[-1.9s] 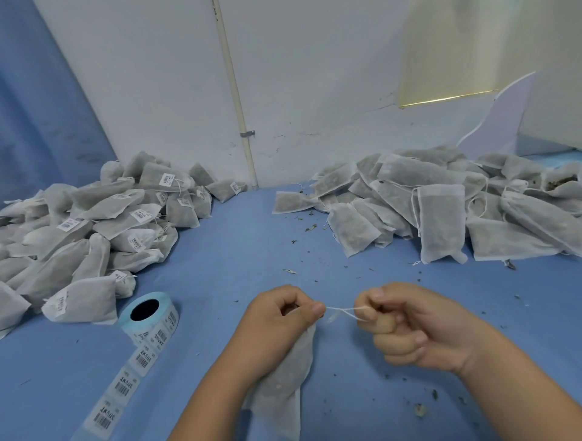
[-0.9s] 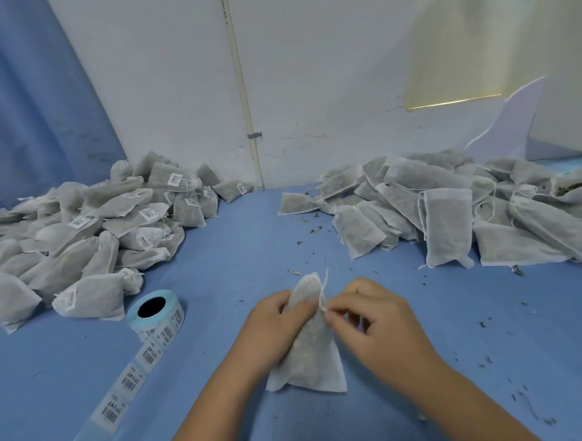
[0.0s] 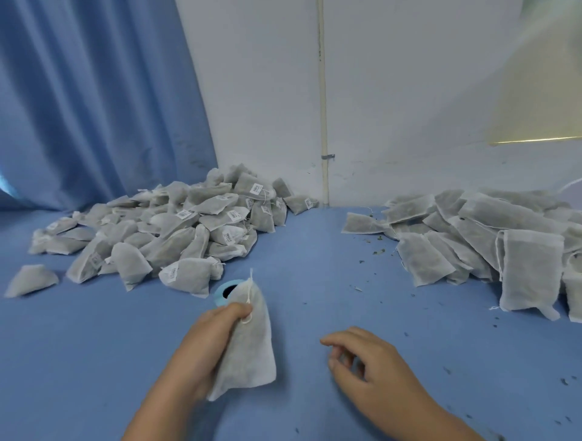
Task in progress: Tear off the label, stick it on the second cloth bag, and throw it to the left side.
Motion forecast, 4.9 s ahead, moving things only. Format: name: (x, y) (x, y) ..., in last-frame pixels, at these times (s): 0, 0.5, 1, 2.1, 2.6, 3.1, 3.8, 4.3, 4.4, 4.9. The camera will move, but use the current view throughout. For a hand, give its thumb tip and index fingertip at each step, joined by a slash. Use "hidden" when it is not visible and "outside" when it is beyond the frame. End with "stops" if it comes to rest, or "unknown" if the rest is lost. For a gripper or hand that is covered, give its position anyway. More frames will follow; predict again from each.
white drawstring cloth bag: (246, 344) (144, 390) (153, 395) (153, 399) (192, 364) (351, 367) (356, 365) (355, 360) (354, 359) (361, 355)
white barcode label: hidden hidden hidden (205, 364) (246, 312) (365, 292) (372, 317) (361, 328) (360, 330) (369, 328)
left hand: (253, 313)/(254, 321) (148, 357)/(162, 362) (162, 357)/(171, 368) (162, 359)/(161, 373) (193, 325)/(202, 327) (361, 340)/(369, 337) (360, 344)/(370, 342) (360, 338)/(372, 337) (359, 338)/(372, 336) (364, 319)/(368, 317)
right hand: (331, 364)/(316, 349) (192, 368)/(196, 370) (189, 367)/(193, 368) (211, 372)/(212, 373) (250, 329)/(244, 330) (372, 309)/(359, 298) (382, 322)/(371, 316) (383, 332)/(369, 328) (379, 336)/(364, 330) (367, 324)/(380, 306)

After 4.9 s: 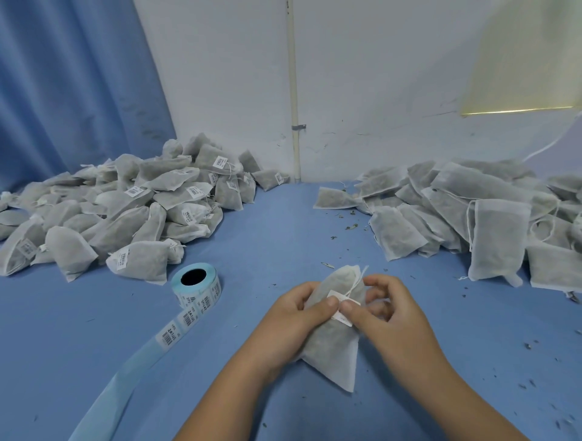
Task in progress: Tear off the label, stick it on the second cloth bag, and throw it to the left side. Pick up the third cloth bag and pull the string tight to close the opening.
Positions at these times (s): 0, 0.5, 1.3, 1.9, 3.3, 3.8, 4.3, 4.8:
white drawstring cloth bag: (335, 336) (337, 339) (317, 333) (218, 253) (200, 145) stops
white drawstring cloth bag: (397, 234) (397, 234) (397, 234) (397, 234) (387, 227) (386, 225) (371, 252) (354, 275)
white barcode label: (343, 307) (338, 313) (320, 305) (217, 234) (208, 140) stops
left hand: (337, 299)/(342, 296) (335, 288)/(346, 305) (313, 285)/(319, 299) (199, 226)/(213, 235) (343, 268)/(354, 263) (345, 268)/(356, 262) (358, 251)/(360, 239) (332, 261)/(349, 259)
right hand: (340, 304)/(354, 284) (345, 312)/(340, 314) (320, 326)/(309, 314) (201, 268)/(196, 263) (392, 230)/(399, 220) (397, 244)/(398, 238) (368, 276)/(375, 258) (359, 244)/(354, 237)

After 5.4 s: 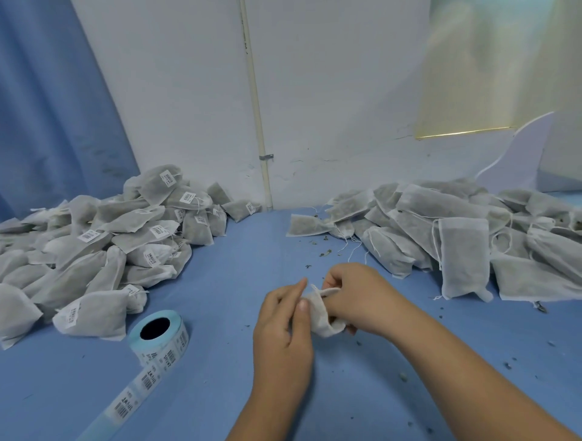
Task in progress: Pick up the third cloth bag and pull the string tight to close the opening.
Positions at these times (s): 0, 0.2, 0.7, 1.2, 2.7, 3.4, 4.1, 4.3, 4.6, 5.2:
white drawstring cloth bag: (321, 315) (315, 309) (303, 307) (303, 360) (295, 401) (296, 383) (301, 391) (317, 395) (315, 384) (312, 389)
left hand: (305, 302)/(315, 282) (322, 310)/(324, 290) (328, 308)/(317, 277) (292, 325)/(336, 315) (332, 319)/(335, 348) (293, 305)/(304, 315) (339, 329)/(342, 345) (323, 325)/(325, 345) (298, 309)/(298, 325) (302, 312)/(302, 338)
right hand: (314, 309)/(328, 302) (305, 292)/(310, 297) (303, 277)/(305, 293) (304, 316)/(309, 325) (339, 241)/(343, 247) (338, 243)/(351, 253) (314, 286)/(332, 288) (309, 288)/(324, 292) (312, 273)/(315, 279) (309, 318)/(312, 323)

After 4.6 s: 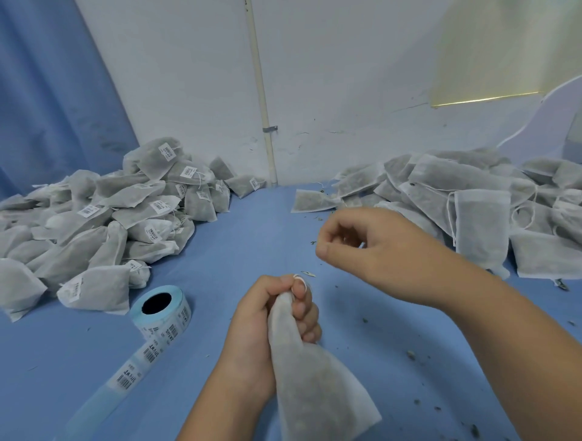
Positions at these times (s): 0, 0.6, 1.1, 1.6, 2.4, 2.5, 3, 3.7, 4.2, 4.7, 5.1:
white drawstring cloth bag: (312, 377) (308, 377) (291, 380) (294, 379) (280, 380) (277, 380) (284, 376) (297, 377) (298, 377) (289, 377) (286, 374)
left hand: (300, 285)/(300, 301) (305, 288)/(305, 315) (312, 300)/(310, 315) (308, 289)/(307, 301) (306, 289)/(306, 306) (305, 289)/(304, 306) (299, 282)/(307, 298) (303, 285)/(300, 302) (304, 284)/(299, 300) (308, 286)/(310, 303) (309, 287)/(312, 299)
right hand: (316, 247)/(319, 253) (313, 294)/(316, 299) (325, 303)/(318, 310) (316, 287)/(316, 294) (312, 292)/(309, 298) (313, 292)/(312, 301) (307, 292)/(310, 300) (308, 283)/(307, 289) (316, 273)/(311, 281) (308, 284)/(321, 293) (308, 264)/(309, 269)

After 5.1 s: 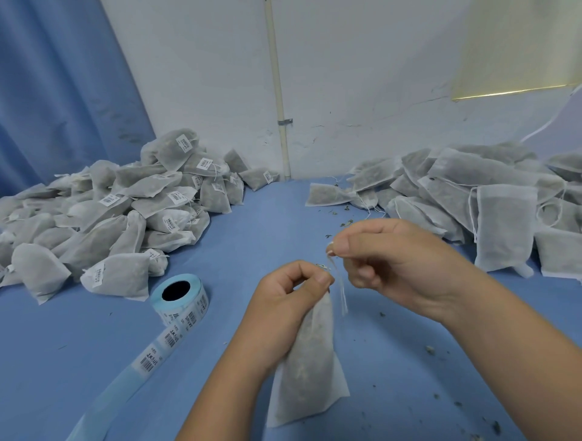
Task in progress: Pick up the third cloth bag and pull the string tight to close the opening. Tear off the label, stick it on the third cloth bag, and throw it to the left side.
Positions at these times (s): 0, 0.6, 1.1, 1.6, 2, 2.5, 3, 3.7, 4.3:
white drawstring cloth bag: (309, 362) (313, 337) (314, 320) (336, 335) (339, 324) (317, 317) (312, 319) (106, 379) (97, 392)
left hand: (331, 277)/(333, 290) (327, 275)/(327, 283) (323, 276)/(325, 285) (355, 304)/(361, 294) (352, 297)/(349, 294) (312, 265)/(328, 281) (309, 287)/(326, 307) (86, 344)/(102, 352) (100, 355)/(117, 356)
right hand: (332, 254)/(333, 259) (334, 237)/(336, 252) (349, 258)/(380, 245) (369, 212)/(392, 214) (366, 200)/(387, 208) (311, 282)/(311, 288) (302, 291)/(289, 292) (181, 358)/(173, 351) (139, 369)/(154, 359)

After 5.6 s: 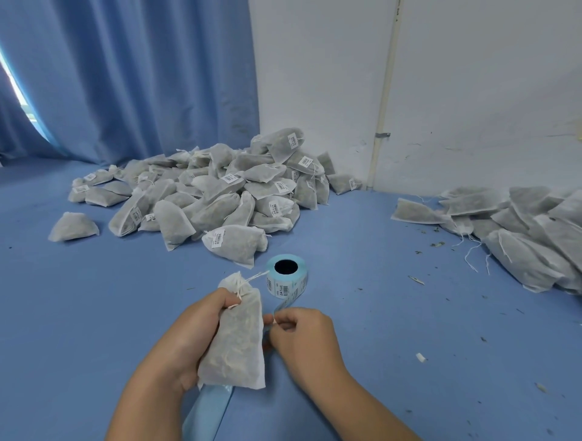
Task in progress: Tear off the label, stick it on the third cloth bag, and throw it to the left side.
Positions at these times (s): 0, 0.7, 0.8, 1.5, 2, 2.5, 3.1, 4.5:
white drawstring cloth bag: (236, 336) (230, 338) (232, 333) (430, 350) (428, 366) (427, 369) (425, 366) (443, 353)
white barcode label: hidden (289, 326) (299, 325) (471, 280) (459, 296) (448, 307) (432, 315) (445, 319)
left hand: (240, 304)/(253, 305) (236, 300)/(253, 304) (235, 298)/(255, 296) (445, 308)/(452, 320) (438, 345)/(442, 345) (439, 339)/(442, 348) (440, 332)/(446, 341) (444, 296)/(452, 318)
right hand: (275, 330)/(265, 334) (298, 329)/(301, 337) (313, 328)/(311, 333) (472, 297)/(455, 287) (465, 310)/(454, 303) (462, 316)/(450, 306) (461, 323)/(443, 318) (462, 315)/(450, 324)

